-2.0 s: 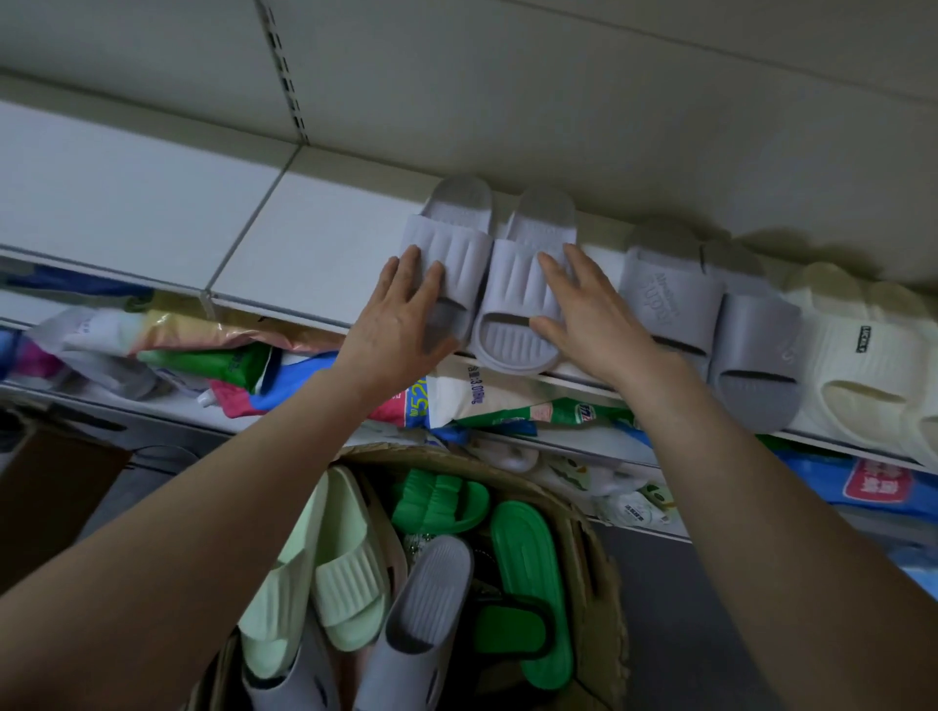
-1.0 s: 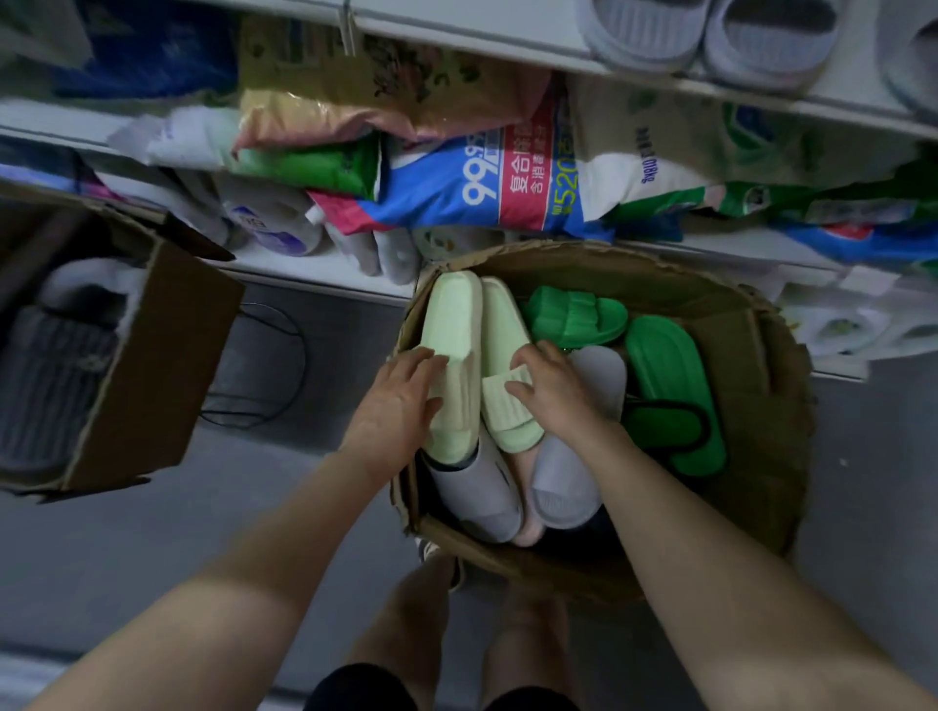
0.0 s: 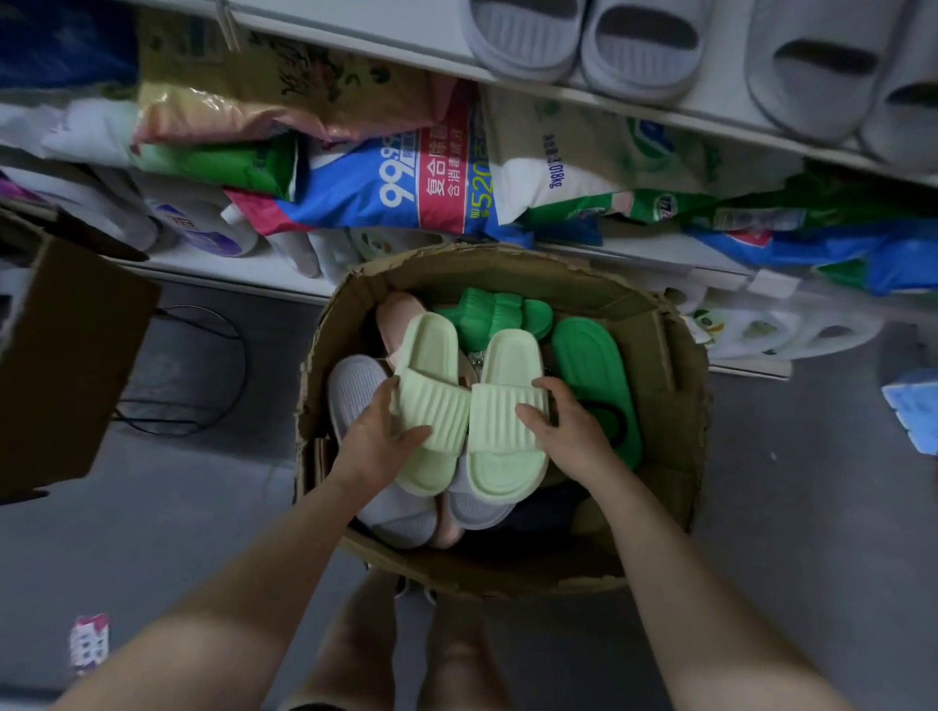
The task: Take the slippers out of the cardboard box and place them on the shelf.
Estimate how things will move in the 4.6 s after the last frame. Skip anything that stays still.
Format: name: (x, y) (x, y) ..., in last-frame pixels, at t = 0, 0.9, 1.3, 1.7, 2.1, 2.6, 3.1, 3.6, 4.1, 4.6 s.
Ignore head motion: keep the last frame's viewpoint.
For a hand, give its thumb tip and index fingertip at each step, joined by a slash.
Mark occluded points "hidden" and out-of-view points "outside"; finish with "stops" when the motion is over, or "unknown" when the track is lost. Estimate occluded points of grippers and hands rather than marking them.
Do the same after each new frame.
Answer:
pale green ribbed slipper: (429, 403) (232, 132) outside outside outside outside outside stops
pale green ribbed slipper: (507, 416) (447, 130) outside outside outside outside outside stops
smooth gray slipper: (375, 454) (375, 454) (375, 454) (375, 454) (375, 454) (375, 454) (375, 454) (384, 447) (413, 396) (437, 378)
smooth gray slipper: (476, 506) (476, 506) (476, 506) (476, 506) (476, 506) (476, 506) (476, 506) (492, 422) (518, 396) (519, 396)
left hand: (427, 427)/(392, 377) (222, 185)/(155, 96) outside outside outside outside (245, 42)/(269, 10) (393, 433)/(403, 408) (416, 438)/(430, 406) (447, 405)/(404, 349)
right hand: (520, 403)/(533, 380) (472, 148)/(497, 89) outside outside outside outside (424, 47)/outside (482, 451)/(492, 436) (511, 415)/(515, 408) (501, 419)/(560, 376)

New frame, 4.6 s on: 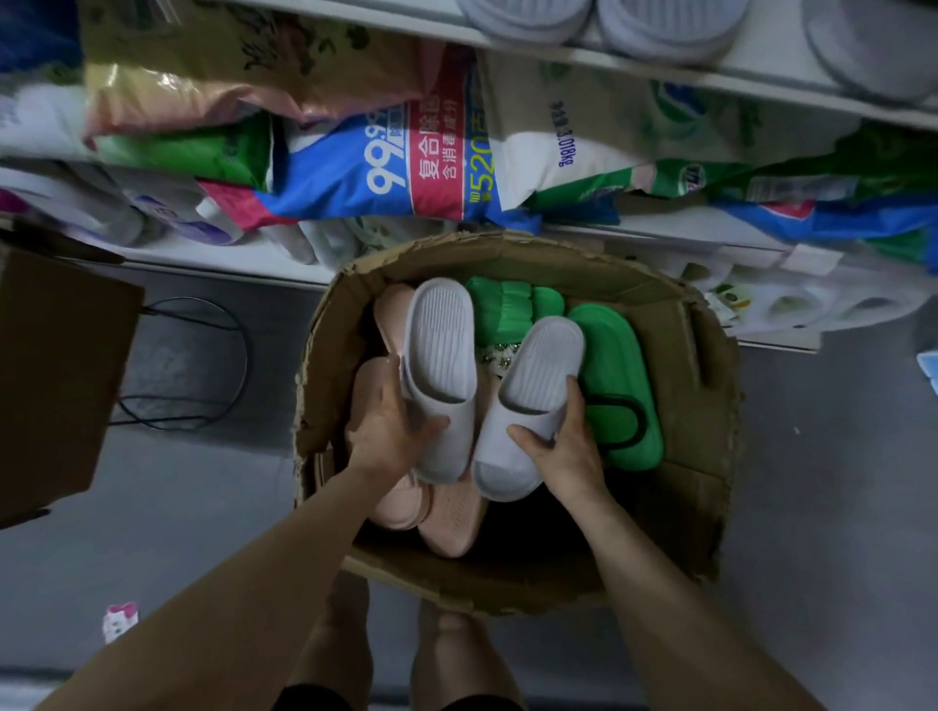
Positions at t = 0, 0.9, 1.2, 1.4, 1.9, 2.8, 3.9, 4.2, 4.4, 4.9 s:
smooth gray slipper: (440, 381) (373, 341) (193, 250) outside outside outside outside stops
smooth gray slipper: (529, 409) (521, 338) (402, 217) (246, 55) outside outside outside stops
pink ruffled slipper: (393, 315) (393, 315) (393, 315) (393, 315) (393, 315) (393, 315) (393, 315) (393, 315) (393, 315) (439, 355)
left hand: (451, 415)/(403, 353) (291, 388)/(283, 317) outside outside outside outside outside (296, 358)/(317, 320) (380, 446)/(394, 396) (397, 446)/(405, 402)
right hand: (511, 426)/(573, 376) (568, 374)/(584, 282) (452, 241)/(452, 102) (244, 20)/outside outside outside (243, 151)/(236, 50) (498, 399)/(510, 338) (491, 417)/(490, 363) (431, 377)/(445, 365)

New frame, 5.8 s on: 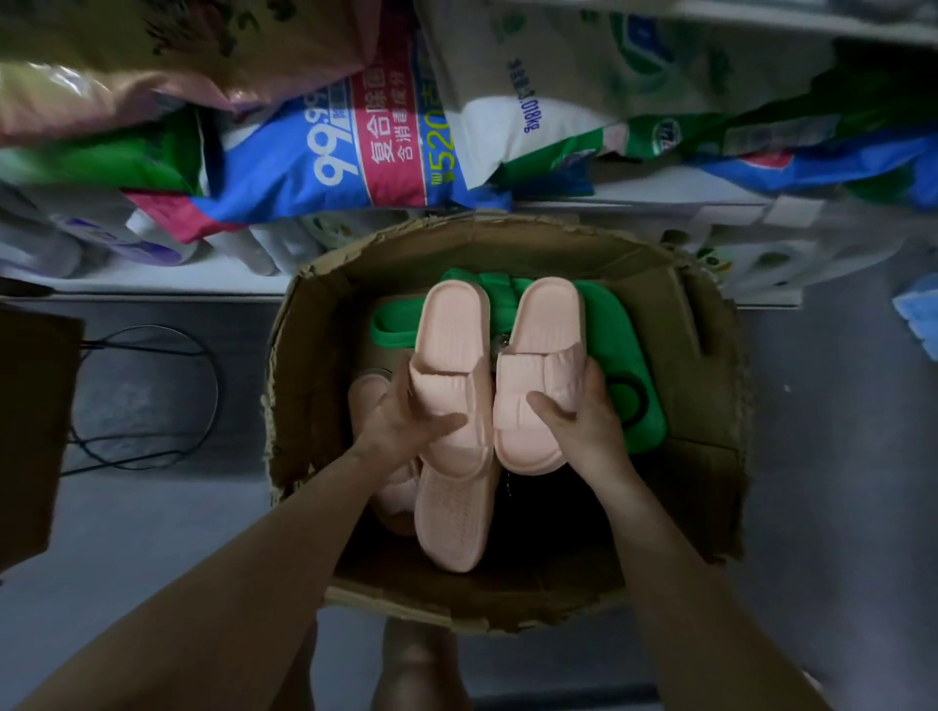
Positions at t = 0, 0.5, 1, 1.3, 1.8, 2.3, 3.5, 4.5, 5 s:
pink ruffled slipper: (538, 375) (554, 395) (427, 371) (55, 292) outside outside outside outside outside
pink ruffled slipper: (451, 380) (452, 405) (230, 357) outside outside outside outside hidden hidden
pink ruffled slipper: (456, 506) (456, 506) (456, 506) (456, 506) (456, 506) (456, 506) (456, 506) (456, 506) (448, 466)
left hand: (463, 415)/(417, 360) (435, 422)/(412, 356) (133, 435)/(88, 318) outside outside outside outside (153, 503)/(197, 463) (395, 469)/(414, 432)
right hand: (531, 395)/(584, 355) (559, 417)/(601, 366) (420, 443)/(477, 312) outside unknown

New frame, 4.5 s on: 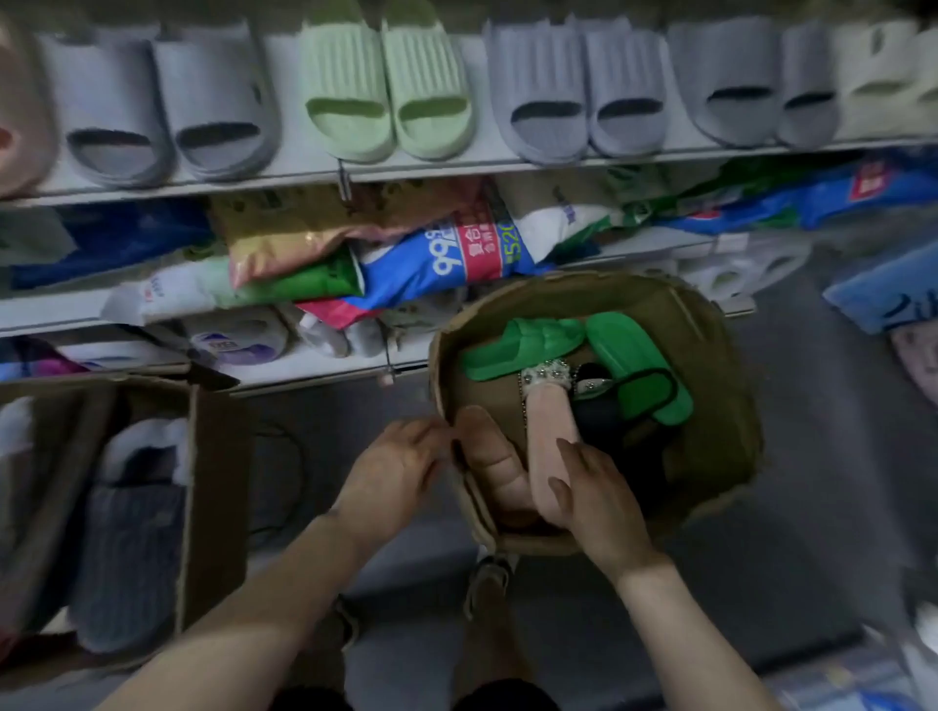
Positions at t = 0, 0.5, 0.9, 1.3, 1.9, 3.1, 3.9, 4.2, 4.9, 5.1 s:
pink ruffled slipper: (494, 465) (497, 453) (503, 459) (562, 381) (573, 380) (158, 508) outside outside outside outside
pink ruffled slipper: (553, 447) (552, 455) (629, 402) (648, 368) (640, 376) (315, 454) outside outside outside outside
left hand: (442, 460)/(456, 435) (526, 455)/(529, 429) (530, 454)/(521, 424) (568, 392)/(586, 356) (585, 391)/(545, 358) (148, 530)/(105, 444) outside outside outside outside
right hand: (555, 481)/(561, 443) (549, 453)/(566, 443) (614, 385)/(629, 367) (633, 361)/(634, 368) (649, 396)/(662, 378) (381, 481)/(393, 411) outside outside outside outside

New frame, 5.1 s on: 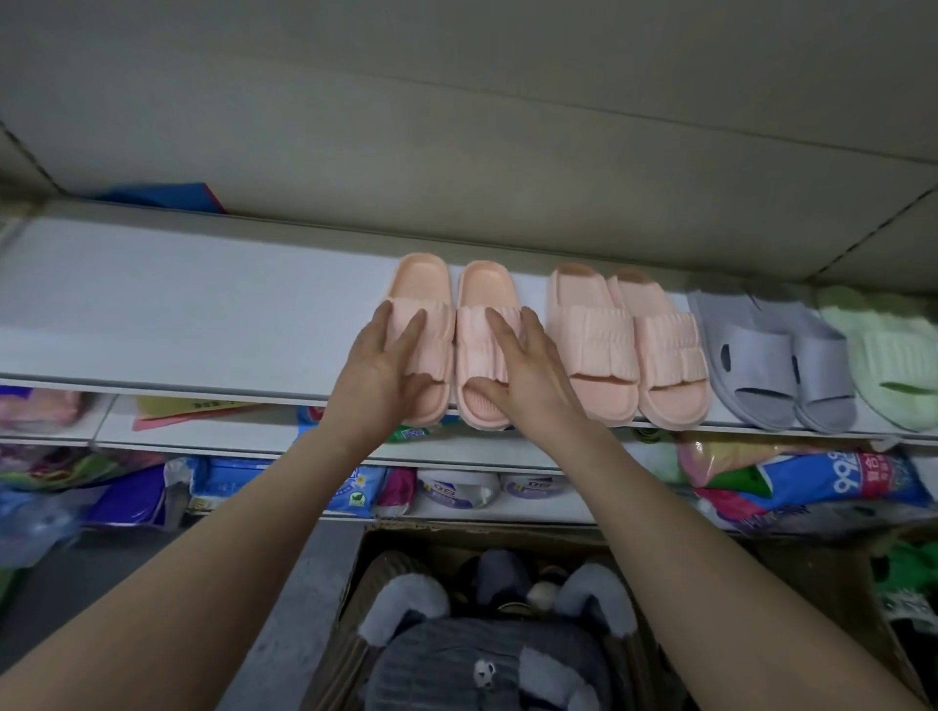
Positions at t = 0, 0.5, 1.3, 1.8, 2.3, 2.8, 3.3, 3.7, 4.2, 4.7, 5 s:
bright green slipper: (909, 569) (909, 569) (909, 569) (909, 569) (909, 569) outside outside outside stops
left hand: (425, 378)/(415, 316) (427, 363)/(421, 317) outside/(847, 708) outside outside (914, 578)/(871, 545) outside outside outside outside outside
right hand: (474, 377)/(495, 309) (492, 362)/(505, 308) outside outside outside outside outside outside outside outside outside

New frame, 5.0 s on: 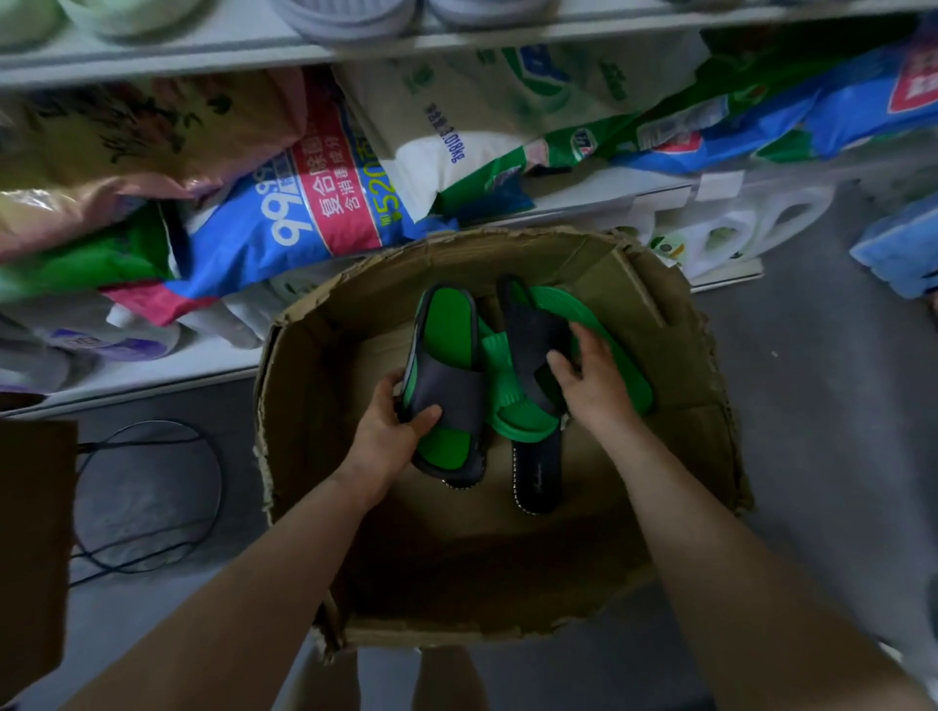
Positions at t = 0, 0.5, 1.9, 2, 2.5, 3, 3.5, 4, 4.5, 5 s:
black slipper with green insole: (444, 381) (442, 382) hidden hidden hidden hidden outside outside outside hidden
black slipper with green insole: (533, 346) (525, 350) hidden hidden hidden hidden outside outside outside hidden
right hand: (551, 352)/(571, 320) (526, 357)/(575, 333) outside unknown

